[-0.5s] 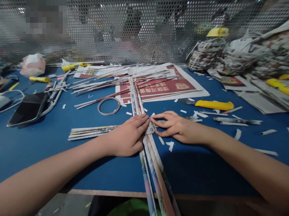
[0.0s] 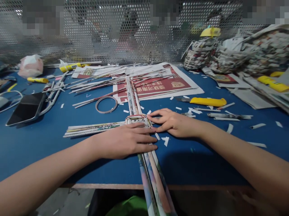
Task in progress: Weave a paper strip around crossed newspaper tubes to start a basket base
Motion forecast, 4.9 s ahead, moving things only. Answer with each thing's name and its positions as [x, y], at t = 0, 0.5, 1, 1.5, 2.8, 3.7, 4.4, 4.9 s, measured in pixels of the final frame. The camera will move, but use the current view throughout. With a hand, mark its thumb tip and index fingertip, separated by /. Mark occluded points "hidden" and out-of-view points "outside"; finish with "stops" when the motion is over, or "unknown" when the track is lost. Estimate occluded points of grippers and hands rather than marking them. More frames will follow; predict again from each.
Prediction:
left hand: [141, 147]/[158, 151] [152, 143]/[158, 141] [149, 119]/[147, 119] [150, 122]/[151, 121] [146, 133]/[152, 122] [146, 133]/[153, 125] stops
right hand: [161, 126]/[153, 134] [162, 127]/[154, 135] [161, 127]/[152, 134] [162, 128]/[154, 136] [159, 131]/[158, 132] [157, 130]/[158, 136] [157, 135]/[155, 139] [158, 132]/[153, 137]

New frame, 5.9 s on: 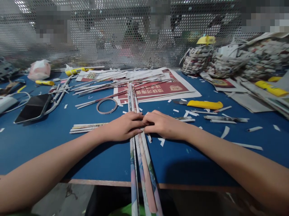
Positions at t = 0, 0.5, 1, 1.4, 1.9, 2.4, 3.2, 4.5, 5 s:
left hand: [142, 131]/[147, 128] [142, 132]/[148, 128] [142, 131]/[150, 125] [143, 131]/[150, 127] [143, 132]/[149, 128] [143, 132]/[147, 130] [146, 131]/[149, 127] [140, 126]/[143, 121] [143, 133]/[145, 123]
right hand: [148, 129]/[149, 133] [151, 129]/[150, 137] [155, 139]/[154, 146] [155, 132]/[148, 137] [152, 124]/[147, 122] [150, 128]/[145, 125] [147, 131]/[147, 127] [153, 120]/[148, 121] [150, 125]/[147, 127]

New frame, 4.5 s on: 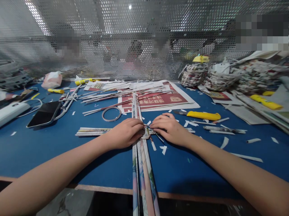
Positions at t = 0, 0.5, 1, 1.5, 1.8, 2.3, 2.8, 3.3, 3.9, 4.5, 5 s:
thin roll of tape: [112, 114] [112, 114] [112, 114] [112, 114] [112, 114] [112, 114] [112, 114] [111, 114] [112, 114] [113, 112] [140, 123]
red and white paper tube: [118, 104] [118, 104] [118, 104] [118, 104] [118, 104] [118, 104] [118, 104] [118, 104] [118, 103] [120, 102] [122, 110]
left hand: [143, 134]/[145, 130] [145, 140]/[147, 131] [145, 140]/[150, 130] [145, 140]/[149, 131] [145, 140]/[151, 132] [144, 141]/[152, 141] [140, 130]/[147, 131] [101, 110]/[103, 110] [98, 108]/[100, 107] [117, 114]/[115, 116] [142, 135]/[150, 126]
right hand: [155, 128]/[150, 130] [152, 134]/[149, 135] [152, 139]/[150, 132] [153, 139]/[152, 140] [154, 139]/[152, 142] [158, 144]/[152, 150] [157, 150]/[155, 152] [151, 144]/[147, 144] [155, 133]/[149, 131] [156, 132]/[150, 129] [157, 132]/[148, 121]

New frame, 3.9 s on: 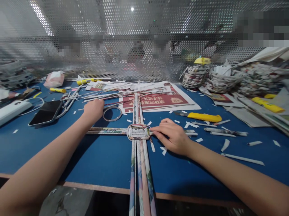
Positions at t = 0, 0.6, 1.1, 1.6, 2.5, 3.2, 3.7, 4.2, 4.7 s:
thin roll of tape: [112, 113] [114, 111] [141, 123] [143, 125] [137, 117] [133, 115] [139, 122] [141, 125] [138, 123]
red and white paper tube: [119, 103] [121, 102] [123, 109] [126, 115] stops
left hand: [99, 108]/[101, 107] [118, 114]/[115, 115] [143, 135]/[150, 126] [140, 140]/[154, 122] [137, 133]/[146, 126] [135, 128]/[141, 122] [142, 136]/[147, 131] [144, 139]/[148, 134] [142, 137]/[146, 133]
right hand: [155, 133]/[150, 131] [156, 132]/[150, 130] [157, 132]/[149, 121] [157, 135]/[148, 122] [158, 135]/[150, 134] [160, 129]/[154, 129] [155, 135]/[150, 134] [160, 130]/[156, 134] [158, 134]/[153, 132]

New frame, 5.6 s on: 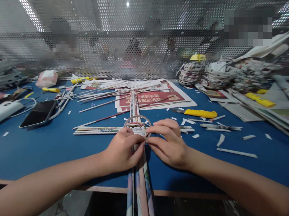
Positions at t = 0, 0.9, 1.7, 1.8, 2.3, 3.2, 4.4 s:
thin paper weaving strip: [147, 127] [148, 126] [150, 129] [150, 129] [148, 130] [149, 129] [149, 134]
thin roll of tape: [137, 127] [112, 109] [113, 113] stops
left hand: [143, 143]/[146, 143] [119, 114]/[118, 116] [141, 144]/[147, 130] [140, 144]/[147, 130] [141, 144]/[148, 130] [141, 143]/[147, 130] [141, 139]/[145, 131]
right hand: [150, 140]/[147, 143] [161, 118]/[157, 105] [155, 127]/[146, 111] [154, 128]/[146, 112] [152, 130]/[144, 114] [153, 128]/[145, 115] [155, 140]/[141, 125]

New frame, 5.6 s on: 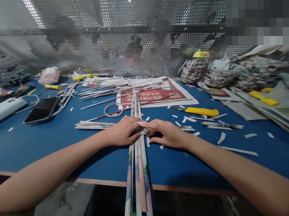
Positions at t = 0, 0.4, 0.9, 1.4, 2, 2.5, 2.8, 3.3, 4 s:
left hand: [140, 134]/[147, 125] [144, 134]/[150, 127] [144, 134]/[148, 133] [143, 136]/[149, 138] [145, 135]/[151, 137] [149, 135]/[151, 135] [151, 137]/[151, 134] [151, 138]/[151, 134] [150, 133]/[153, 130]
right hand: [150, 141]/[139, 123] [150, 144]/[138, 130] [156, 125]/[151, 110] [152, 132]/[143, 115] [151, 131]/[144, 114] [157, 118]/[153, 114] [156, 123]/[153, 125] [155, 131]/[154, 121] [155, 124]/[152, 107]

